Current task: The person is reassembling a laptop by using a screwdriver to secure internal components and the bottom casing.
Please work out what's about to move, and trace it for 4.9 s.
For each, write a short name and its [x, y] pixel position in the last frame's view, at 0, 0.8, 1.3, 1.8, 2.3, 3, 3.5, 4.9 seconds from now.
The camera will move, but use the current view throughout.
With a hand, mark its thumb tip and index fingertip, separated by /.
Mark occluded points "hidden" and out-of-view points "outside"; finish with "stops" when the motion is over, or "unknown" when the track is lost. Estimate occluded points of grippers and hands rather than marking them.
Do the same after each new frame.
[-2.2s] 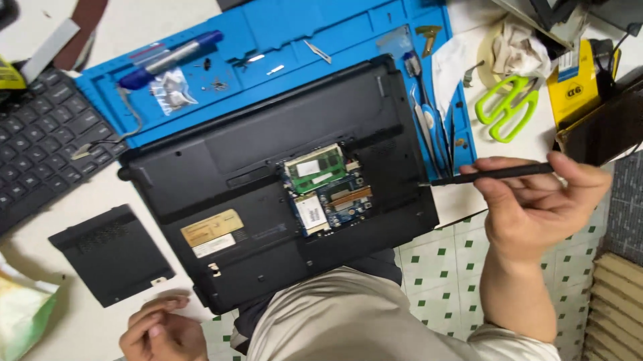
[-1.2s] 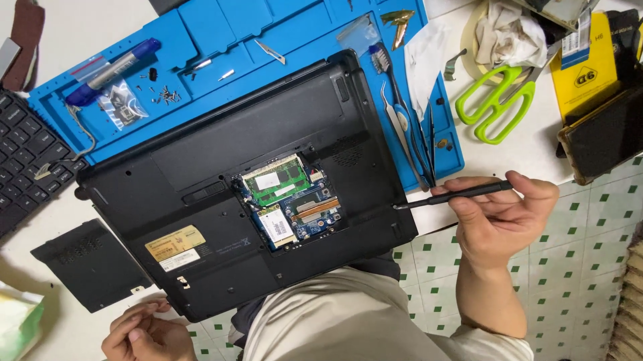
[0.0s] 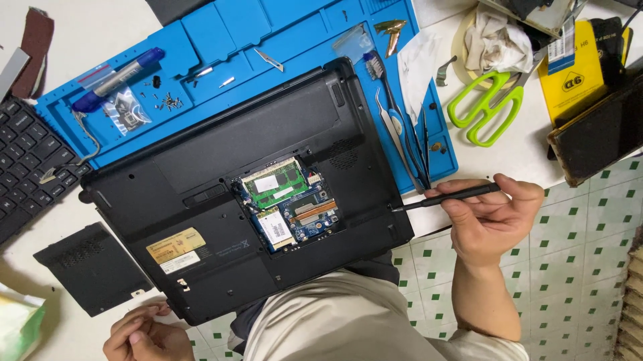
black precision screwdriver: [448, 198] [447, 205] [453, 209] [449, 191] [453, 195] [449, 199] [448, 196] [427, 232]
right hand: [448, 201]/[497, 186] [446, 209]/[499, 202] [456, 205]/[507, 206] [448, 186]/[497, 187] [455, 192]/[505, 187] [455, 197]/[498, 187] [448, 196]/[493, 186] [410, 229]/[455, 248]

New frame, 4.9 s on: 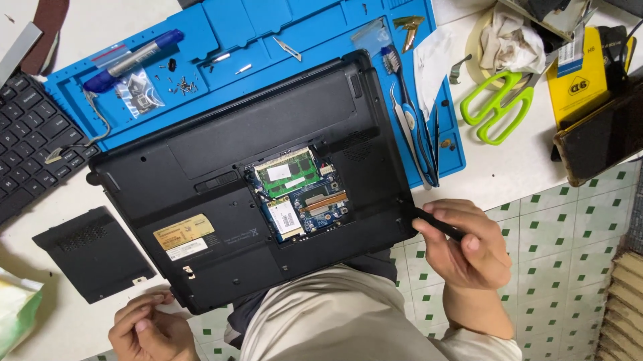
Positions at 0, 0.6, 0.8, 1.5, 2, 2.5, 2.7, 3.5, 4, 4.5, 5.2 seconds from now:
black precision screwdriver: [438, 225] [432, 225] [433, 217] [425, 232] [434, 220] [424, 225] [428, 229] [426, 256] [372, 213] [222, 34] [347, 34]
left hand: [142, 315]/[149, 310] [139, 317]/[148, 310] [139, 315]/[149, 310] [138, 317]/[149, 309] [141, 321]/[151, 311] [139, 337]/[150, 321] [135, 343]/[150, 326] [127, 360]/[144, 341] outside/[142, 340] [123, 353]/[142, 334] [126, 346]/[135, 333]
right hand: [420, 222]/[469, 239] [419, 225]/[458, 237] [422, 226]/[459, 232] [418, 239]/[442, 244] [412, 218]/[470, 239] [415, 219]/[457, 240] [418, 214]/[464, 243] [418, 235]/[460, 289] [350, 191]/[405, 239] [216, 44]/outside [340, 32]/[357, 15]

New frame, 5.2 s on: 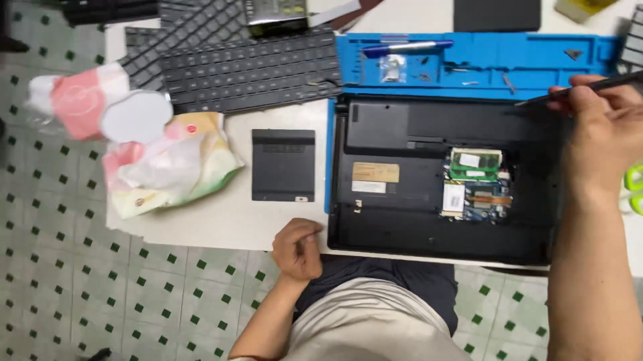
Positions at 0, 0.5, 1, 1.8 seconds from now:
black precision screwdriver: [583, 88] [498, 51] stops
left hand: [308, 234]/[315, 230] [308, 240]/[313, 237] [283, 232]/[262, 236] [287, 237]/[268, 241]
right hand: [578, 85]/[599, 79] [492, 57]/[535, 33] unknown

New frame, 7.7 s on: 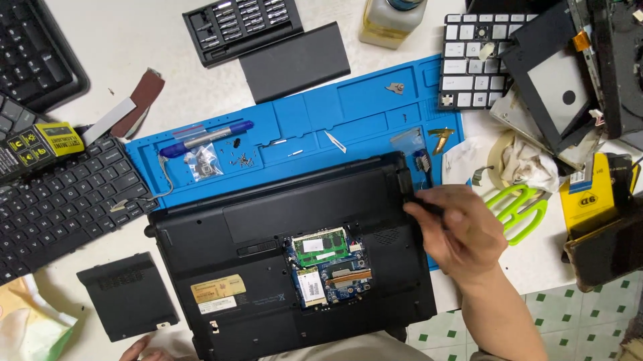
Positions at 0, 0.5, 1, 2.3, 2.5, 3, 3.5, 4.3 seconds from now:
black precision screwdriver: [428, 207] [432, 201] [430, 205] [442, 201] [441, 201] [436, 207] [366, 183] [270, 136]
right hand: [416, 211]/[443, 212] [416, 210]/[453, 201] [425, 210]/[447, 213] [430, 199]/[470, 210] [430, 201]/[471, 211] [429, 201]/[466, 223] [362, 189]/[391, 178] [260, 139]/[263, 133]

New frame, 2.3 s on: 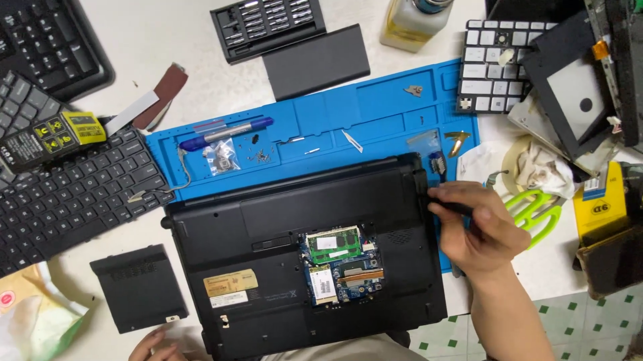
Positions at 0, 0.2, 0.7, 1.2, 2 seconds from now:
black precision screwdriver: [451, 207] [450, 206] [445, 212] [378, 185] [282, 137]
left hand: [167, 349]/[161, 335] [162, 354]/[163, 334] [175, 346]/[182, 350] outside/[174, 360] outside/[207, 359]
right hand: [438, 204]/[480, 216] [438, 206]/[481, 217] [437, 206]/[476, 228] [373, 191]/[405, 179] [271, 139]/[275, 134]

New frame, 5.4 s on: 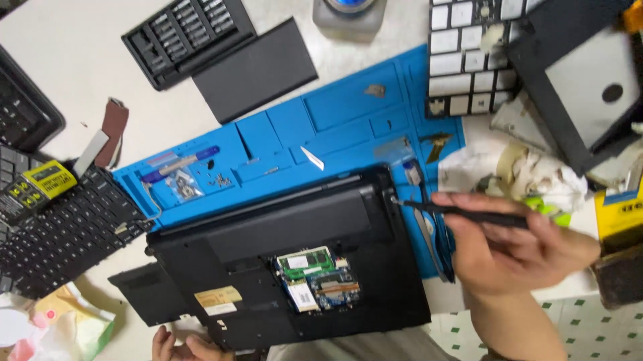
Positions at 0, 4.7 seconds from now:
black precision screwdriver: [464, 213] [383, 225]
right hand: [455, 213]/[532, 212] [379, 223]/[390, 247]

